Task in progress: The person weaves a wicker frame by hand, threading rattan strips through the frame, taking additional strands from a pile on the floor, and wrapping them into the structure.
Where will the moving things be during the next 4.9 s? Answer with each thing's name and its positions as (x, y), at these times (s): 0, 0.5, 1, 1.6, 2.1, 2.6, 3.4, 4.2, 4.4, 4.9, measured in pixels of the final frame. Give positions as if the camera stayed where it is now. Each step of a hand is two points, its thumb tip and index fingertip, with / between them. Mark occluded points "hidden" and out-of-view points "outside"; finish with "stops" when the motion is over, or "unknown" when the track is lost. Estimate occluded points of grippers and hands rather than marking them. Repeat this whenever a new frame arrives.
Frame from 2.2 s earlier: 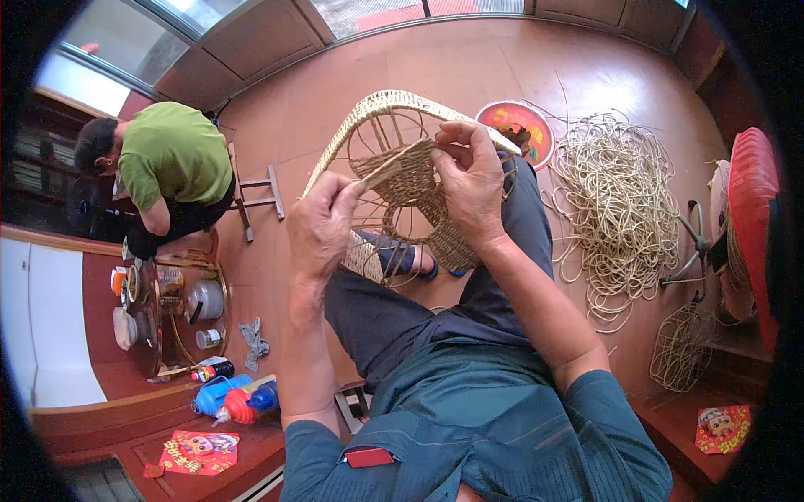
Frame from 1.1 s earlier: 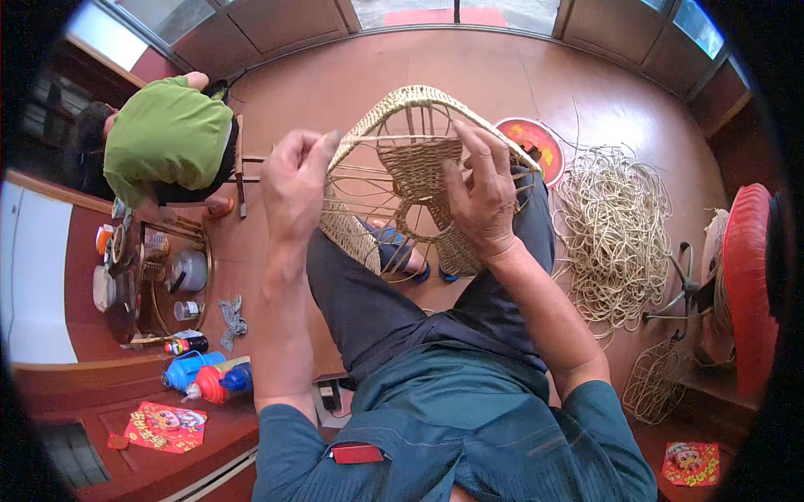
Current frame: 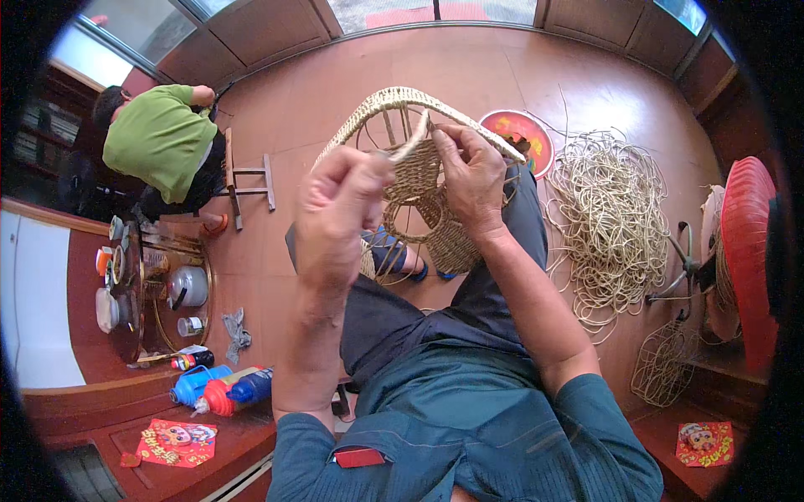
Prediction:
wicker basket frame: (410, 179) (410, 181) (408, 181) (410, 179) (408, 180) (407, 194) (398, 192) stops
short rattan strand: (402, 151) (442, 102) (450, 104) (416, 145) (356, 148) (406, 113) (407, 87) (414, 106) (371, 137) (317, 163)
left hand: (365, 157)/(378, 172) (424, 143)/(427, 135) (427, 138)/(428, 126) (404, 155)/(397, 153) (340, 145)/(322, 152) (405, 68)/(385, 82) (399, 128)/(389, 123) (395, 140)/(384, 135) (367, 145)/(379, 162) (298, 159)/(323, 174)
right hand: (440, 134)/(440, 127) (436, 135)/(428, 136) (438, 136)/(428, 135) (432, 144)/(429, 132) (416, 166)/(406, 135) (414, 175)/(416, 121) (415, 161)/(410, 131) (409, 169)/(405, 137) (410, 169)/(405, 136) (381, 159)/(381, 148)

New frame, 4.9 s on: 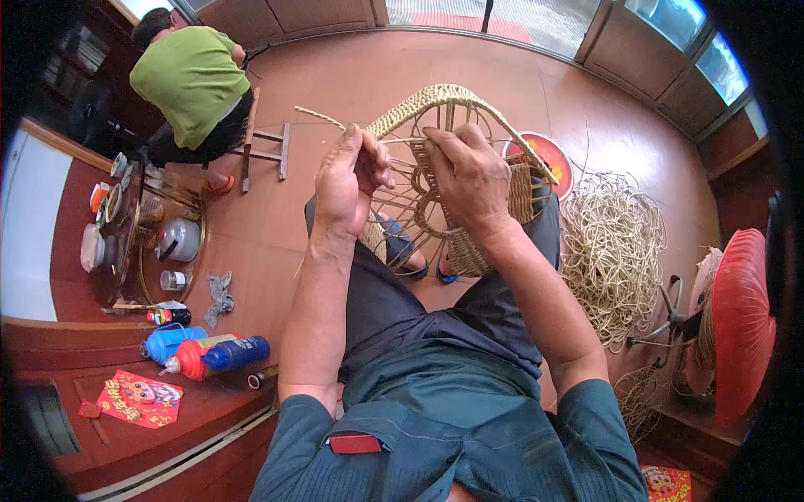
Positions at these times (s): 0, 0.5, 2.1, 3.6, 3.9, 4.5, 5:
short rattan strand: (367, 136) (356, 142) (419, 152) (407, 157) (392, 118) (414, 133) (418, 131)
left hand: (348, 126)/(370, 148) (359, 161)/(377, 166) (409, 132)/(423, 129) (405, 137)/(405, 144) (409, 137)/(410, 135) (410, 137)/(410, 139) (406, 141)/(408, 141)
right hand: (429, 148)/(432, 138) (417, 135)/(426, 144) (425, 159)/(433, 159) (430, 143)/(428, 141) (457, 137)/(450, 129) (431, 125)/(423, 131) (423, 135)/(415, 140)

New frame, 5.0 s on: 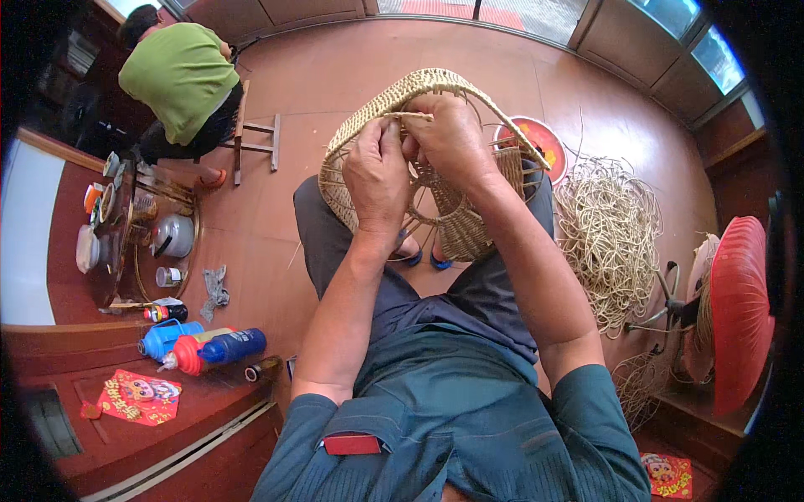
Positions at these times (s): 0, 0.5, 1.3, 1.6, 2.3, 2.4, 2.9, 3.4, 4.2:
short rattan strand: (404, 115) (375, 135) (390, 140) (378, 128) (438, 115) (437, 135) (465, 121) (455, 102) hidden
left hand: (392, 125)/(394, 126) (388, 130)/(393, 122) (388, 132)/(393, 123) (388, 132)/(391, 122) (391, 130)/(394, 122) (393, 129)/(395, 121) (424, 122)/(426, 111) (441, 113)/(440, 105) (439, 119)/(442, 110)
right hand: (409, 119)/(402, 125) (408, 122)/(413, 122) (410, 117)/(405, 118) (411, 124)/(412, 118) (446, 128)/(431, 141) (462, 130)/(446, 141) (470, 122)/(471, 120) (470, 110)/(474, 99) (455, 117)/(473, 89)

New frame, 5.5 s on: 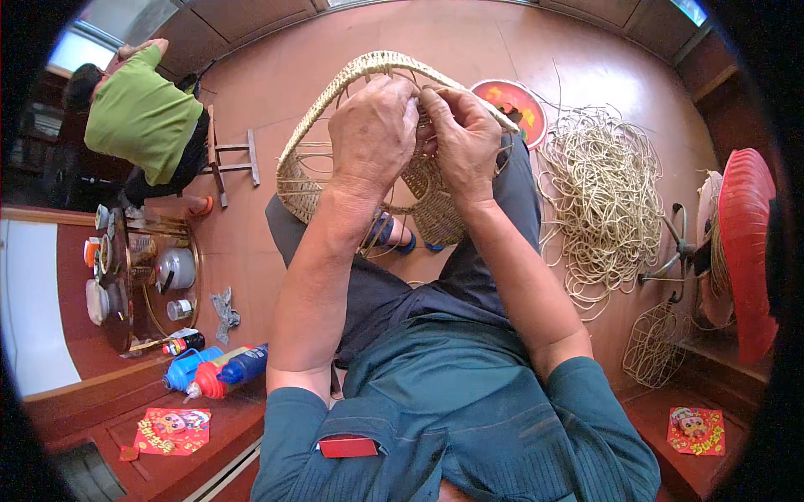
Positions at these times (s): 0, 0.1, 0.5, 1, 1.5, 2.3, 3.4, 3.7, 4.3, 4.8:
left hand: (412, 97)/(410, 96) (410, 99)/(410, 96) (326, 98)/(328, 96) (343, 137)/(346, 132) (353, 140)/(355, 135) (385, 99)/(387, 90) (395, 96)/(394, 91) (391, 108)/(393, 101) stops
right hand: (430, 93)/(427, 97) (429, 91)/(425, 98) (435, 89)/(429, 99) (430, 92)/(436, 99) (428, 93)/(427, 91) (421, 93)/(416, 88) (420, 97)/(413, 98) stops

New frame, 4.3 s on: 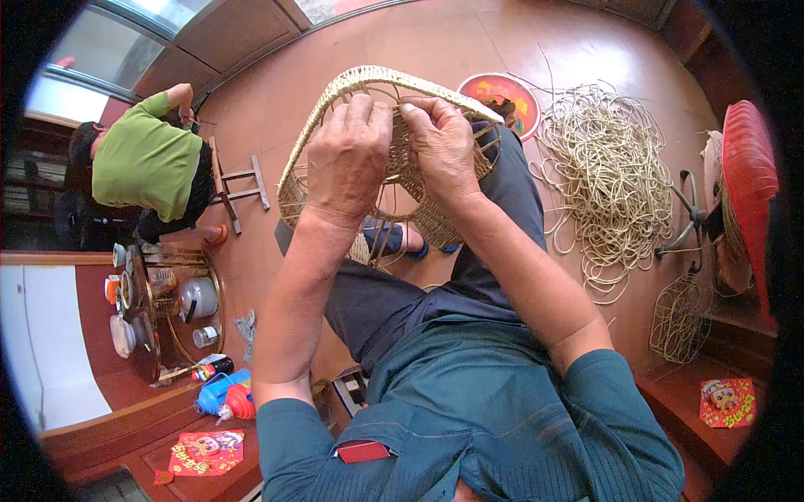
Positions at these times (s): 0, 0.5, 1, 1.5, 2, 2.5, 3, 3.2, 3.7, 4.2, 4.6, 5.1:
left hand: (380, 122)/(378, 112) (376, 120)/(378, 109) (377, 120)/(379, 107) (377, 116)/(377, 107) (388, 127)/(384, 116) (391, 119)/(382, 118) (418, 119)/(412, 116) (382, 132)/(381, 122) (391, 121)/(392, 105) (363, 131)/(368, 116) (306, 165)/(308, 157) (274, 202)/(275, 197)
right hand: (406, 107)/(400, 107) (405, 107)/(398, 111) (402, 102)/(400, 115) (404, 102)/(404, 119) (408, 106)/(404, 122) (407, 108)/(396, 123) (427, 109)/(402, 110) (424, 120)/(399, 117) (408, 117)/(411, 108) (419, 112)/(415, 109) (403, 105)/(406, 104) (423, 103)/(422, 103)

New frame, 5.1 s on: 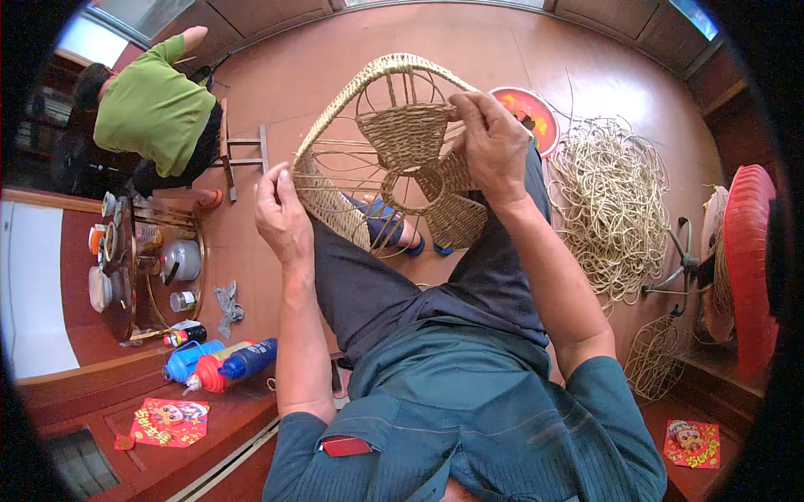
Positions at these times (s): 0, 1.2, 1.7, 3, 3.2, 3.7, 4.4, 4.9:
wicker basket frame: (406, 153) (389, 101) (404, 161) (381, 169) (374, 167) (365, 171) (351, 183) (366, 170)
long rattan strand: hidden hidden hidden (541, 225) (541, 225) (541, 225) (540, 224) (562, 212)
left hand: (286, 170)/(287, 166) (265, 111)/(257, 100) (311, 145)/(311, 123) (258, 157)/(277, 147) (238, 153)/(265, 148) (230, 160)/(255, 156) (221, 167)/(216, 167) (239, 158)/(259, 153)
right hand: (460, 102)/(458, 101) (489, 70)/(499, 52) (517, 136)/(502, 116) (580, 161)/(569, 164) (563, 250)/(562, 247) (530, 248)/(540, 241) (538, 235)/(552, 237) (542, 239)/(542, 239)

